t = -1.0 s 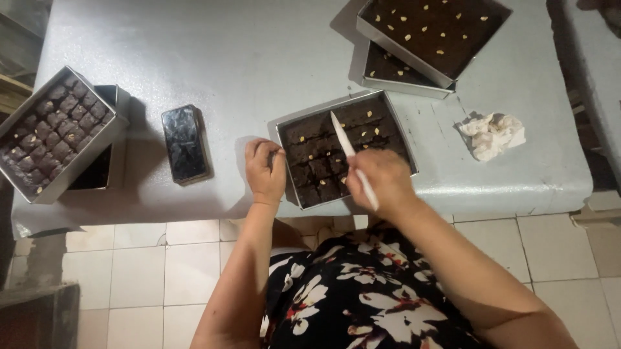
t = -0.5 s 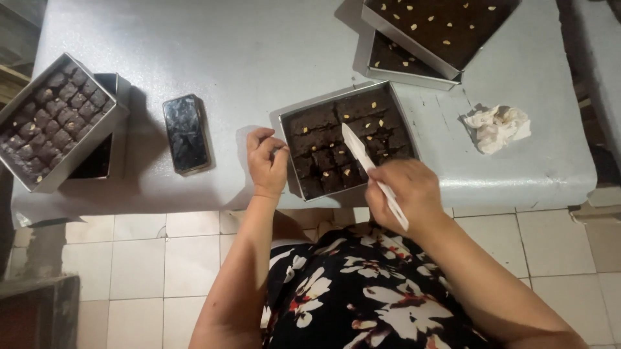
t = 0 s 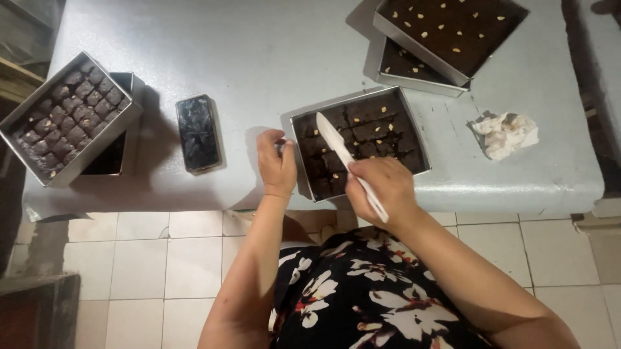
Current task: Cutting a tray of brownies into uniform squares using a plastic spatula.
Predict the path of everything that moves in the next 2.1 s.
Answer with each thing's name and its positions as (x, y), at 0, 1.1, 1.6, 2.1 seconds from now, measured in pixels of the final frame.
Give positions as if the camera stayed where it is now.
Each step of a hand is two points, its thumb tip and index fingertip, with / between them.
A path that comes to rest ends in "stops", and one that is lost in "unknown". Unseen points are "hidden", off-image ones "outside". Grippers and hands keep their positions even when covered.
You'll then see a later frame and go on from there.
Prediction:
white plastic spatula: (350, 165) (341, 198) (351, 160) (349, 180)
right hand: (350, 178)/(349, 174) (341, 210)/(342, 209) (349, 173)/(350, 171) (350, 194)/(350, 195)

